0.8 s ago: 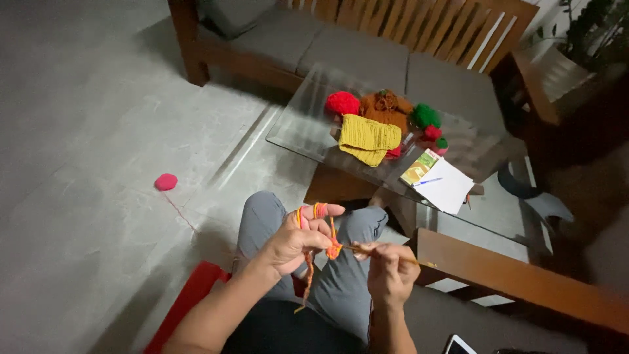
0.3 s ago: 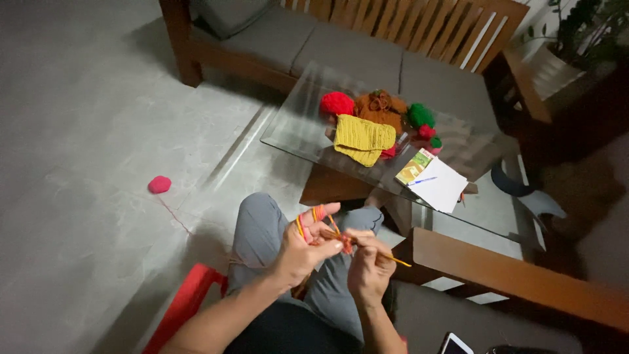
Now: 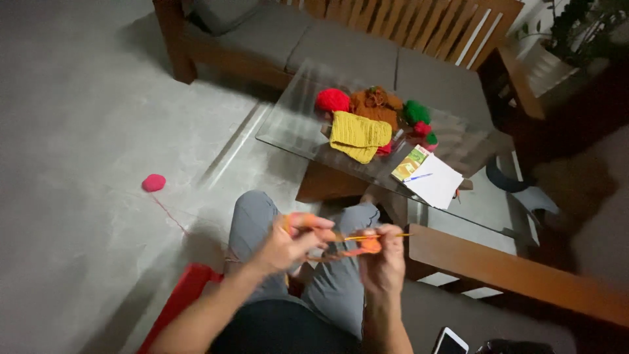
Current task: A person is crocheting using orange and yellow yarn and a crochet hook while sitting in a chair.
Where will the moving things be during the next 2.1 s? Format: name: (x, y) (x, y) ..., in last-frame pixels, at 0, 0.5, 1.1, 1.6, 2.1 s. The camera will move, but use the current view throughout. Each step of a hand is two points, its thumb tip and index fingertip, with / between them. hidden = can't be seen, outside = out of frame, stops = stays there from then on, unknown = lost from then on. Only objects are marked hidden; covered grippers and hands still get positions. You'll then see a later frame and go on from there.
gold crochet hook: (374, 237) (467, 239) (383, 222) (383, 227) (378, 228)
orange and yellow yarn crochet piece: (369, 245) (460, 242) (373, 230) (373, 238) (367, 240)
left hand: (328, 238)/(335, 230) (172, 176)/(178, 170) (286, 205)/(296, 190) (355, 242)/(360, 238) (344, 238)/(341, 243)
right hand: (390, 236)/(381, 233) (479, 241)/(474, 236) (392, 217)/(384, 217) (392, 221)/(382, 222) (384, 223)/(374, 225)

